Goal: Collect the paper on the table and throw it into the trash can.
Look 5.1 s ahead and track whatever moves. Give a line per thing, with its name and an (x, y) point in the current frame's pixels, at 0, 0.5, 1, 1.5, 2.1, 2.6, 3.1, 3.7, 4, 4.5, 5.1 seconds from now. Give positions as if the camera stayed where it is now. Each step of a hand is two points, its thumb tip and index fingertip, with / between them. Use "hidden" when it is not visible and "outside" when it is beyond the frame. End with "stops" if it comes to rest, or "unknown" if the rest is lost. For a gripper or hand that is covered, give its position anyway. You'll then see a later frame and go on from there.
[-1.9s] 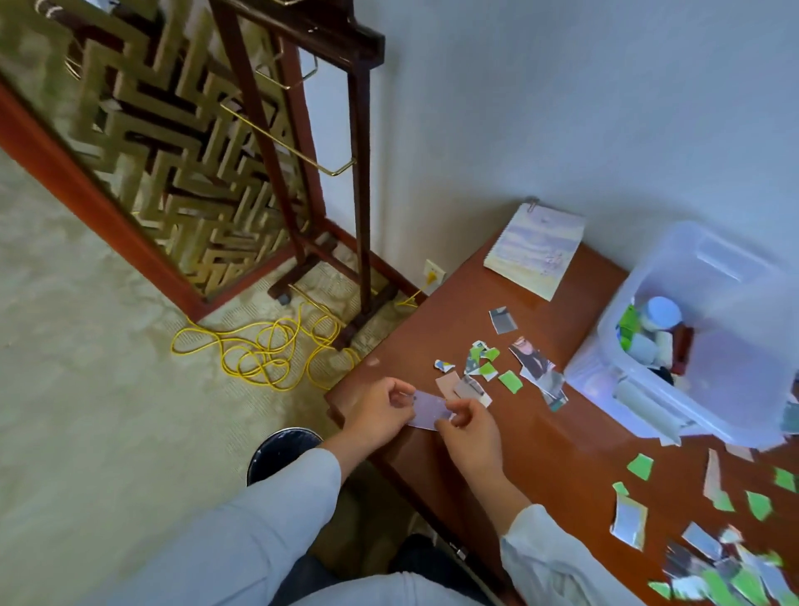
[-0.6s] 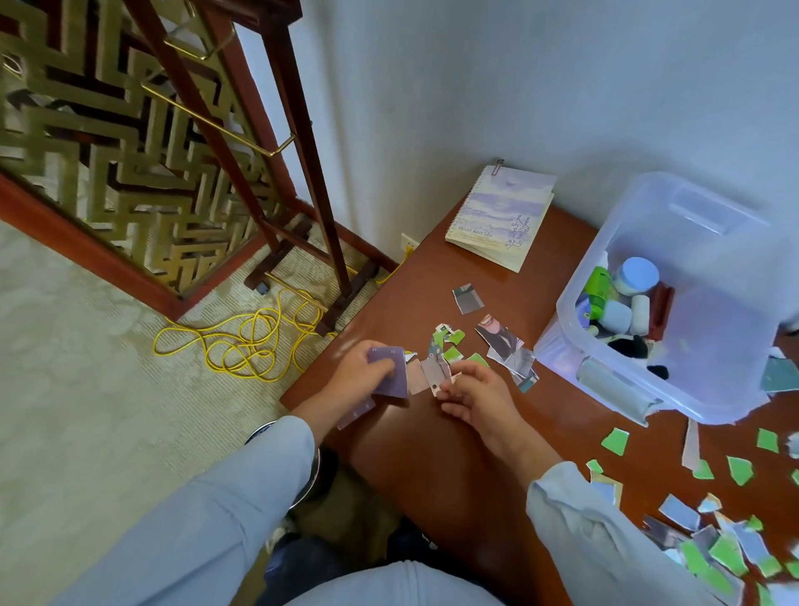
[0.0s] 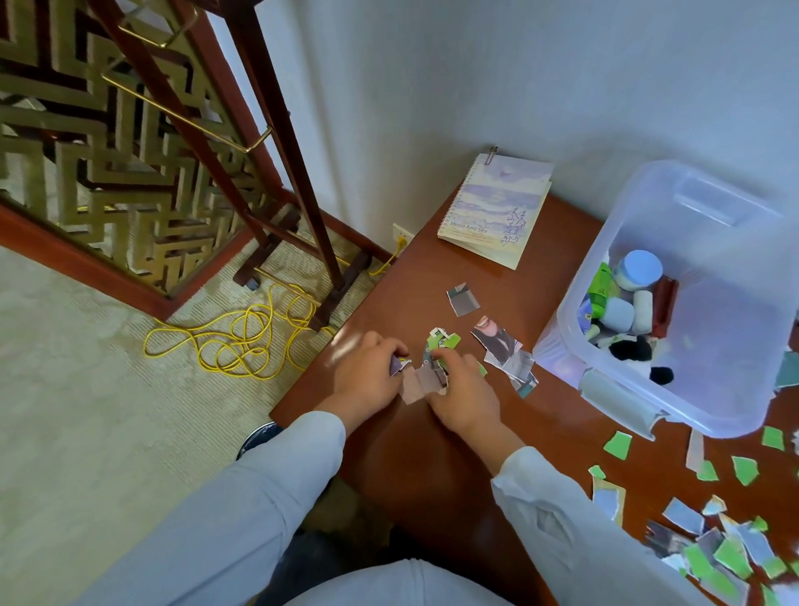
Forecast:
purple paper scraps: (396, 365) (392, 366) (372, 386) (396, 368) (401, 382) (402, 367) (412, 374) (425, 350) (425, 350) (424, 351) (417, 334)
bunch of beige and green paper scraps: (432, 374) (433, 372) (444, 370) (475, 380) (455, 357) (478, 357) (514, 362) (485, 360) (485, 349) (456, 344) (465, 348)
left hand: (400, 370)/(405, 349) (403, 369)/(395, 362) (378, 370)/(383, 362) (417, 375)/(408, 363) (418, 394)/(406, 373) (430, 369)/(411, 379) (430, 342)/(429, 339) (437, 353)/(423, 336) (433, 355)/(423, 347) (433, 355)/(423, 349) (426, 342)/(421, 340)
right hand: (429, 389)/(432, 352) (429, 390)/(433, 358) (436, 387)/(451, 389) (451, 362)/(453, 351) (446, 360)/(455, 347) (459, 357)/(455, 350) (492, 363)/(487, 353) (464, 361)/(474, 372) (473, 344)/(471, 338) (444, 351)/(459, 337) (449, 357)/(458, 358)

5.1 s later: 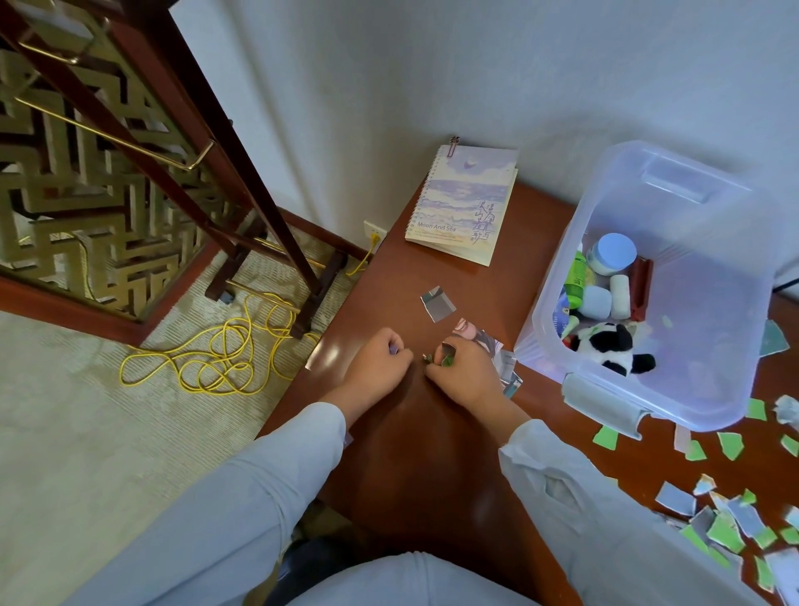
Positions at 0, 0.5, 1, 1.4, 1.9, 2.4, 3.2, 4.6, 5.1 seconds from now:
purple paper scraps: (393, 347) (378, 383) (358, 419) (373, 377) (406, 364) (403, 350) (398, 327) (397, 295) (388, 323)
bunch of beige and green paper scraps: (444, 356) (446, 376) (437, 404) (459, 371) (455, 351) (441, 358) (450, 333) (435, 308) (431, 340)
gray square paper scrap: (437, 304) (437, 304) (437, 304) (437, 304) (437, 304) (437, 304) (437, 304) (429, 310) (426, 341)
left hand: (404, 354)/(398, 354) (386, 368)/(388, 357) (361, 405)/(373, 389) (398, 384)/(404, 379) (418, 362)/(413, 356) (417, 364)/(413, 362) (397, 328)/(399, 329) (410, 287)/(406, 294) (396, 332)/(401, 332)
right hand: (430, 366)/(439, 367) (438, 374)/(425, 353) (407, 376)/(418, 385) (435, 378)/(432, 371) (442, 354)/(434, 347) (433, 354)/(426, 358) (439, 333)/(435, 339) (434, 312)/(438, 305) (429, 345)/(436, 333)

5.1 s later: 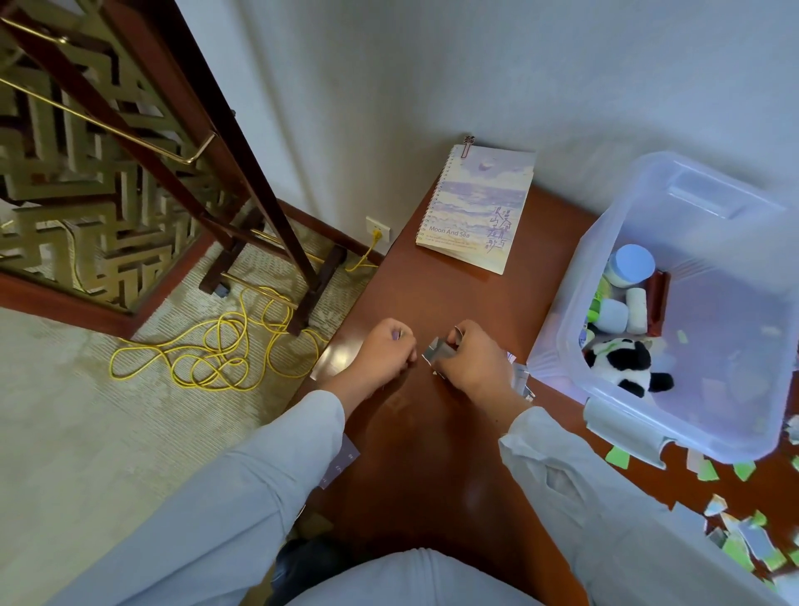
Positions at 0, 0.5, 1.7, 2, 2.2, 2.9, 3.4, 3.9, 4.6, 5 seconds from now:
purple paper scraps: (398, 334) (419, 365) (417, 377) (379, 395) (352, 407) (243, 458) (247, 545) (291, 510) (289, 475) (298, 474)
bunch of beige and green paper scraps: (442, 351) (447, 365) (465, 366) (465, 369) (465, 370) (311, 437) (293, 483) (313, 469) (297, 462) (301, 459)
gray square paper scrap: (437, 352) (443, 372) (466, 376) (466, 380) (466, 383) (268, 470) (238, 503) (281, 479) (275, 470) (275, 470)
left hand: (406, 343)/(412, 343) (428, 378)/(434, 352) (437, 386)/(436, 383) (437, 379)/(433, 381) (430, 381)/(427, 385) (227, 483)/(230, 491) (198, 519)/(182, 535) (260, 484)/(259, 491) (257, 481)/(258, 487) (252, 489)/(254, 487)
right hand: (440, 357)/(447, 344) (448, 371)/(452, 373) (469, 371)/(466, 369) (468, 375)/(465, 373) (468, 380)/(466, 379) (261, 480)/(254, 471) (238, 508)/(231, 506) (281, 485)/(281, 477) (274, 478)/(271, 478) (280, 476)/(279, 474)

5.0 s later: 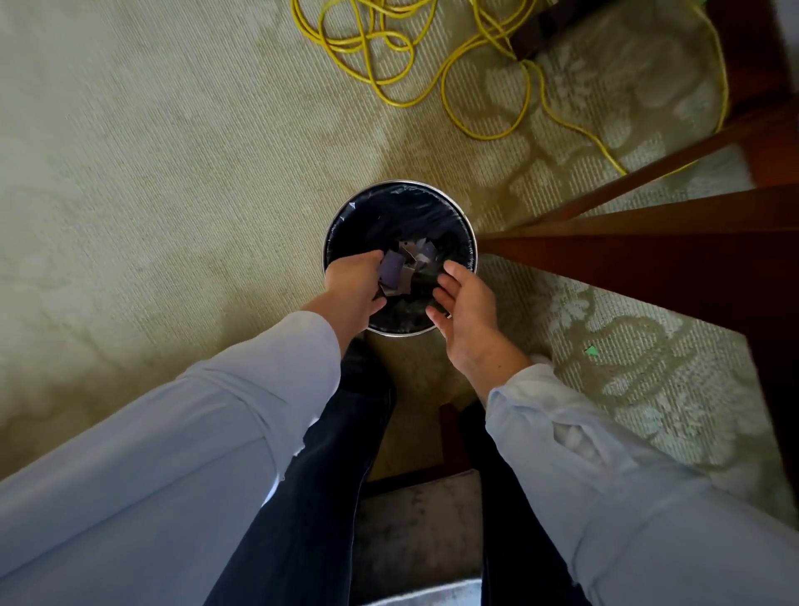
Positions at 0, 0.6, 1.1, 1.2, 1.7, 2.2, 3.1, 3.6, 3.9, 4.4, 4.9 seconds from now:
left hand: (385, 258)/(388, 258) (542, 325)/(569, 346) unknown
right hand: (445, 269)/(438, 265) (782, 408)/(697, 351) unknown

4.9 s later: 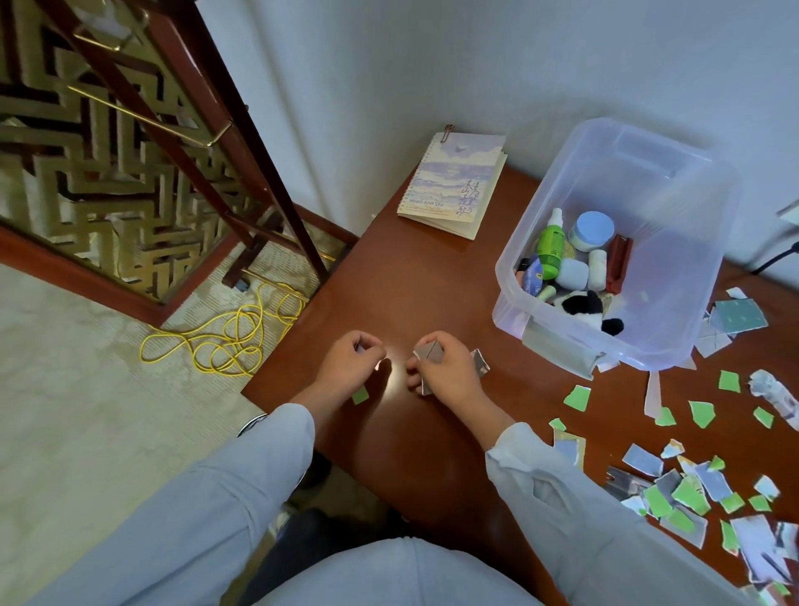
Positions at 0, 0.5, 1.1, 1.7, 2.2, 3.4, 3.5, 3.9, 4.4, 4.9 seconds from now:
purple dotted paper piece: (361, 347) (345, 389) (382, 378) (393, 400) (397, 393) hidden hidden hidden (553, 420) hidden
bunch of printed photo scraps: (429, 356) (415, 373) (471, 360) (464, 366) (465, 374) (563, 452) (564, 452) (584, 458) (601, 466) (602, 402)
left hand: (382, 351)/(381, 349) (364, 397)/(352, 377) (398, 378)/(393, 383) (405, 381)/(401, 380) (418, 381)/(417, 374) (517, 413)/(529, 424) (531, 416)/(534, 423) (546, 426)/(552, 414) (551, 424)/(558, 417) (567, 408)/(563, 418)
right hand: (424, 368)/(414, 352) (407, 385)/(394, 369) (471, 355)/(477, 338) (465, 368)/(470, 355) (461, 377)/(473, 369) (558, 449)/(579, 451) (560, 451)/(576, 451) (580, 450)/(584, 449) (603, 451)/(593, 447) (589, 401)/(595, 384)

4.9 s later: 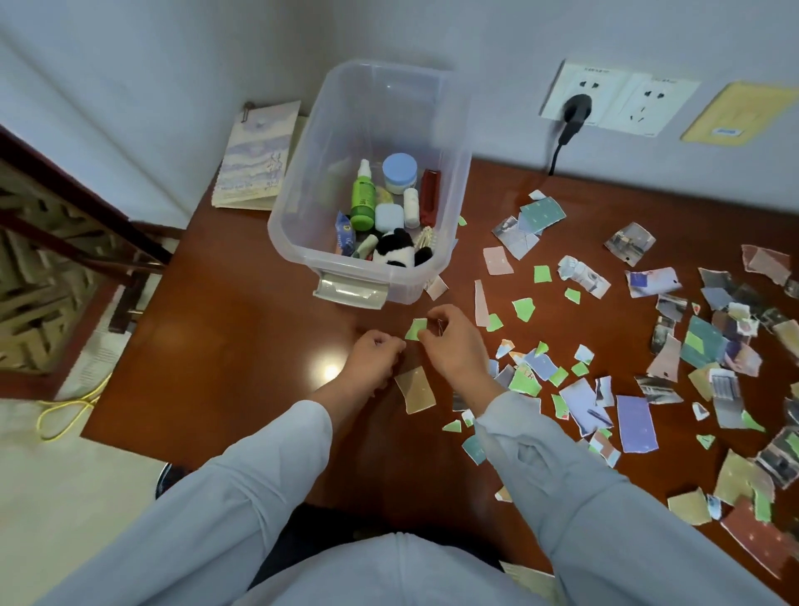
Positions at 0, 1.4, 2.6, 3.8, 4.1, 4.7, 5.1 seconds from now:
bunch of printed photo scraps: (436, 326) (428, 332) (470, 362) (506, 359) (512, 373) (488, 398) (467, 363)
tan paper piece: (416, 390) (416, 390) (419, 391) (445, 391) (446, 398) (436, 429) (429, 427)
left hand: (402, 342)/(396, 352) (396, 351)/(391, 343) (420, 398)/(405, 372) (442, 369)/(440, 371) (440, 387)/(455, 390) (450, 391)/(453, 397) (435, 387)/(437, 392)
right hand: (423, 329)/(428, 312) (419, 340)/(427, 320) (447, 361)/(444, 355) (490, 357)/(492, 365) (503, 378)/(496, 358) (476, 408)/(486, 387) (470, 370)/(483, 382)

